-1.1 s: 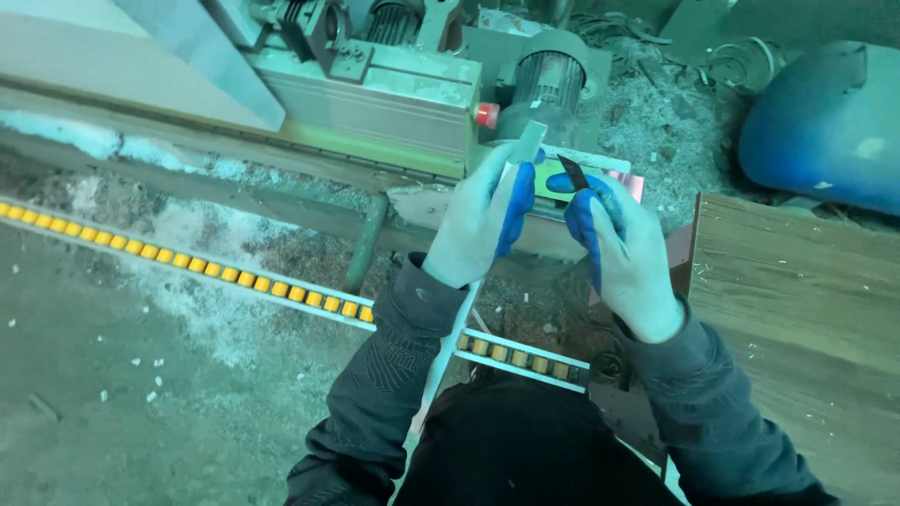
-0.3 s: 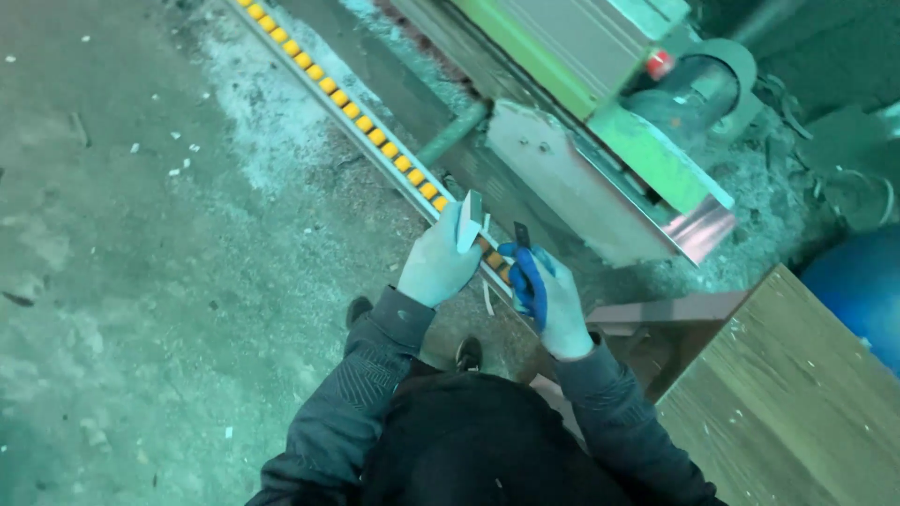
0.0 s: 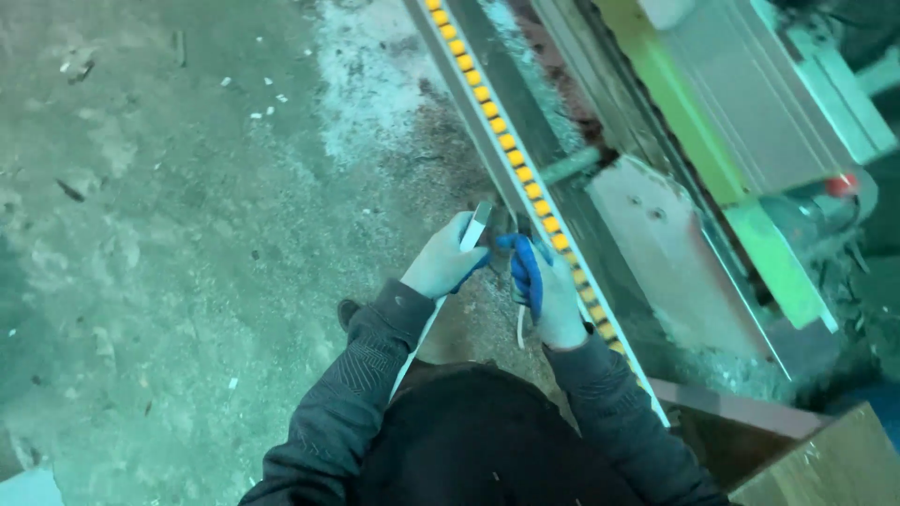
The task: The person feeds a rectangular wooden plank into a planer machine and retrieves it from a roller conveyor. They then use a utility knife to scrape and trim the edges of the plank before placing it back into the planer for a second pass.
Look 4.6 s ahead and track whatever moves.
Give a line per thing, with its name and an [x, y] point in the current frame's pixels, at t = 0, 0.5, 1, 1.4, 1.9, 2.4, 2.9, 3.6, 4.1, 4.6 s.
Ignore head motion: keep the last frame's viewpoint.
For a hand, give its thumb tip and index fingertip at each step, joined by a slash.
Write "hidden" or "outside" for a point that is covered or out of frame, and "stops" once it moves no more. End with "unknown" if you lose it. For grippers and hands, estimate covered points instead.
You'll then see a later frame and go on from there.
narrow white wooden plank: [443, 292] [188, 262] [29, 93] outside outside outside outside outside outside outside
black utility knife blade: [525, 228] [262, 155] outside outside outside outside outside outside outside outside
left hand: [489, 251]/[487, 221] [237, 194]/[251, 179] [33, 73]/[6, 50] outside outside outside outside outside outside outside
right hand: [520, 239]/[501, 243] [251, 166]/[254, 166] outside outside outside outside outside outside outside outside

